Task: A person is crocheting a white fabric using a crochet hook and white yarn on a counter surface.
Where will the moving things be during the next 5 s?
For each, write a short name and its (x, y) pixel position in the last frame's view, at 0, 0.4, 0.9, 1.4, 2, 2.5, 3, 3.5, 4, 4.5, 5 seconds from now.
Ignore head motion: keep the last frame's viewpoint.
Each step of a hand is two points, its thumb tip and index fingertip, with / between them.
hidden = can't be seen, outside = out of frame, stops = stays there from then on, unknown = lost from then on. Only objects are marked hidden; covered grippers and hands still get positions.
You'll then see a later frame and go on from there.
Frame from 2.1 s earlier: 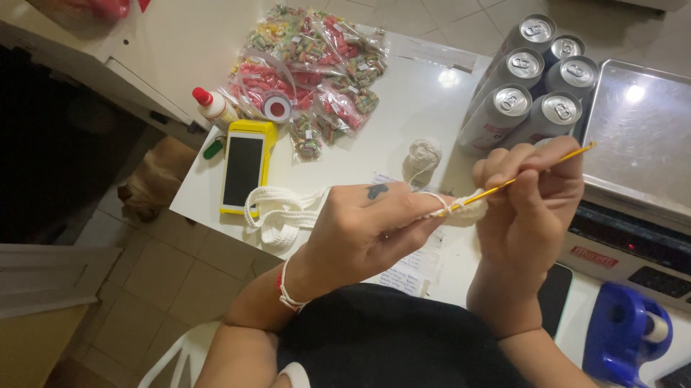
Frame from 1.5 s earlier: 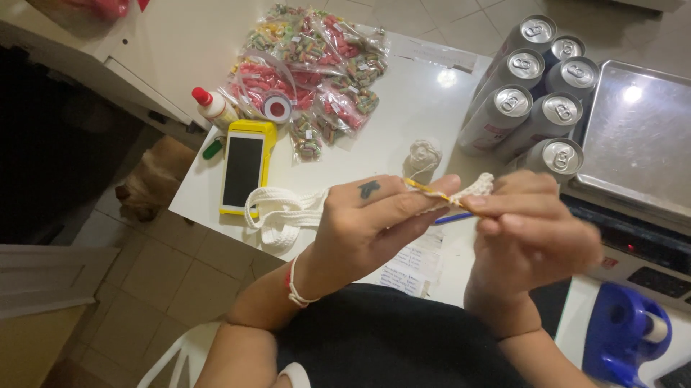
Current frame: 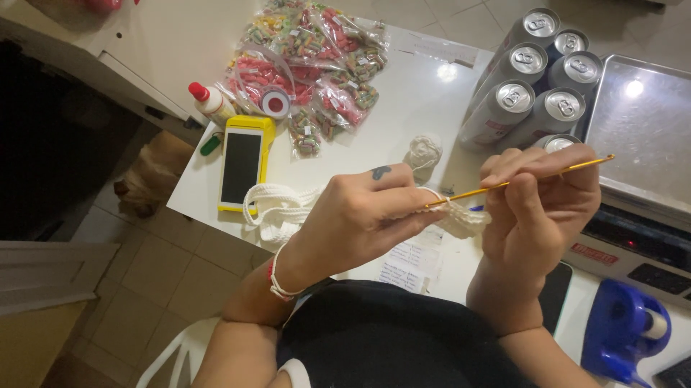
gold crochet hook: (518, 180) (560, 195) (571, 231) (516, 253) (533, 198) (519, 175) (483, 221) (521, 197) (523, 193) (462, 169) (475, 148)
white crocheted fabric piece: (456, 217) (454, 197) (457, 191) (454, 189) (453, 195) (451, 203) (451, 175) (443, 213) (421, 268) (425, 219) (430, 192)
left hand: (438, 218)/(442, 199) (428, 183)/(442, 178) (416, 176)/(448, 173) (431, 191)/(432, 172) (447, 216)/(445, 187) (437, 210)/(442, 198) (430, 165)/(423, 184) (439, 222)/(435, 219) (423, 253)/(419, 253) (422, 218)/(411, 226) (417, 174)/(412, 192)
right hand: (519, 174)/(532, 178) (550, 189)/(573, 189) (549, 218)/(581, 224) (504, 249)/(540, 266) (530, 198)/(543, 194) (532, 166)/(538, 164) (491, 231)/(509, 244) (526, 197)/(540, 190) (528, 195)/(538, 188) (471, 155)/(476, 160) (418, 178)/(425, 163)

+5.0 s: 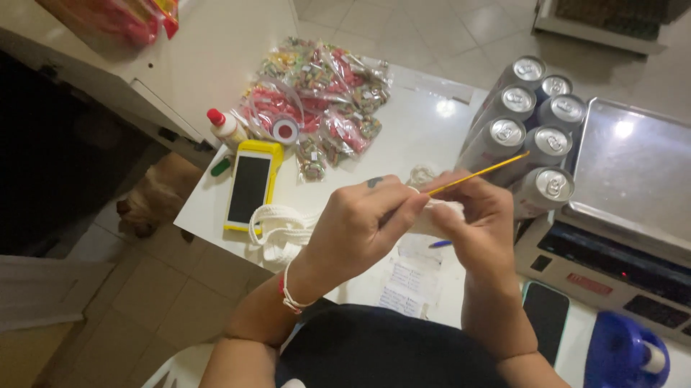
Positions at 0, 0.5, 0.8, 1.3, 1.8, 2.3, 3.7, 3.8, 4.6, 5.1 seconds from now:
gold crochet hook: (475, 175) (467, 140) (464, 132) (454, 126) (496, 186) (481, 198) (467, 210) (471, 210) (488, 215) (479, 224)
white crocheted fabric piece: (434, 213) (438, 190) (431, 184) (425, 178) (443, 222) (421, 209) (426, 236) (428, 232) (446, 227) (432, 247)
left hand: (423, 196)/(418, 213) (422, 176)/(418, 191) (415, 169)/(412, 183) (406, 163)/(407, 181) (441, 197)/(432, 210) (426, 210)/(435, 201) (430, 250)/(412, 251) (432, 242)/(427, 241) (439, 230)/(442, 213) (440, 258)/(432, 262)
right hand: (423, 201)/(429, 188) (464, 171)/(478, 160) (440, 189)/(455, 169) (445, 184)/(479, 154) (470, 186)/(459, 185) (450, 199)/(453, 192) (438, 220)/(445, 210) (449, 217)/(452, 210) (459, 220)/(464, 209) (453, 232)/(457, 224)

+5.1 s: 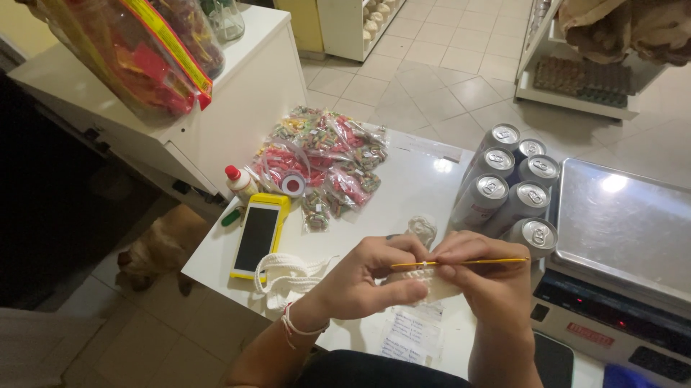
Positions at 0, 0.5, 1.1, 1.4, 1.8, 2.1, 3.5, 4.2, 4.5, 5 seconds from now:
gold crochet hook: (460, 262) (470, 257) (472, 259) (487, 258) (524, 266) (521, 282) (489, 242) (450, 272) (491, 265) (498, 257)
white crocheted fabric piece: (421, 282) (432, 267) (431, 264) (427, 249) (441, 251) (441, 249) (438, 262) (450, 253) (445, 266) (426, 315)
left hand: (427, 291)/(421, 297) (428, 272)/(437, 255) (432, 274)/(439, 251) (431, 253)/(432, 252) (417, 235)/(427, 235) (416, 236)/(426, 236) (428, 269)/(434, 262) (433, 248)/(429, 245) (434, 278)/(442, 249) (427, 306)/(429, 301)
right hand: (439, 269)/(442, 262) (444, 263)/(450, 254) (447, 263)/(455, 255) (476, 256)/(473, 250) (497, 262)/(540, 262) (486, 267)/(534, 282) (495, 236)/(503, 230) (446, 275)/(456, 288) (486, 262)/(505, 262) (494, 260)/(507, 255)

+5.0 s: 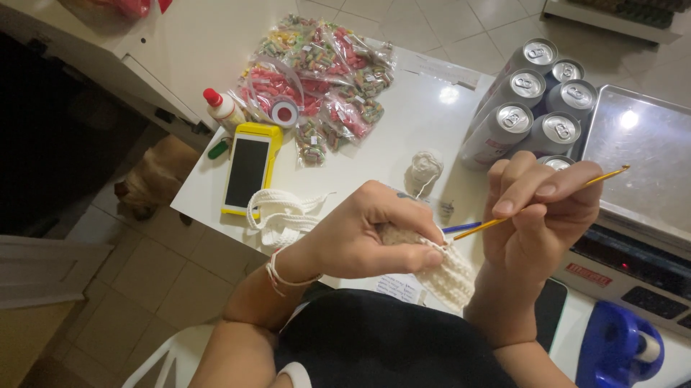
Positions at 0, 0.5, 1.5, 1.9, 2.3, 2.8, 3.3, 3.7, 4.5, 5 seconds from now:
gold crochet hook: (536, 205) (493, 187) (528, 199) (576, 236) (576, 253) (546, 265) (500, 223) (551, 208) (520, 229) (525, 213)
white crocheted fabric piece: (438, 268) (448, 240) (468, 218) (468, 204) (468, 202) (478, 205) (484, 199) (468, 205) (470, 193) (471, 227)
left hand: (441, 260)/(443, 253) (438, 240)/(442, 238) (444, 199)/(436, 196) (432, 191)/(443, 184) (430, 188)/(442, 183) (447, 186)/(444, 190) (460, 229)/(466, 204) (454, 222)/(457, 199) (455, 195)/(436, 182) (452, 233)/(463, 199)
right hand: (532, 210)/(545, 202) (498, 176)/(501, 180) (528, 202)/(538, 198) (547, 216)/(586, 235) (542, 238)/(585, 253) (525, 256)/(566, 270) (498, 230)/(521, 230) (545, 206)/(564, 203) (516, 229)/(549, 243) (526, 212)/(546, 206)

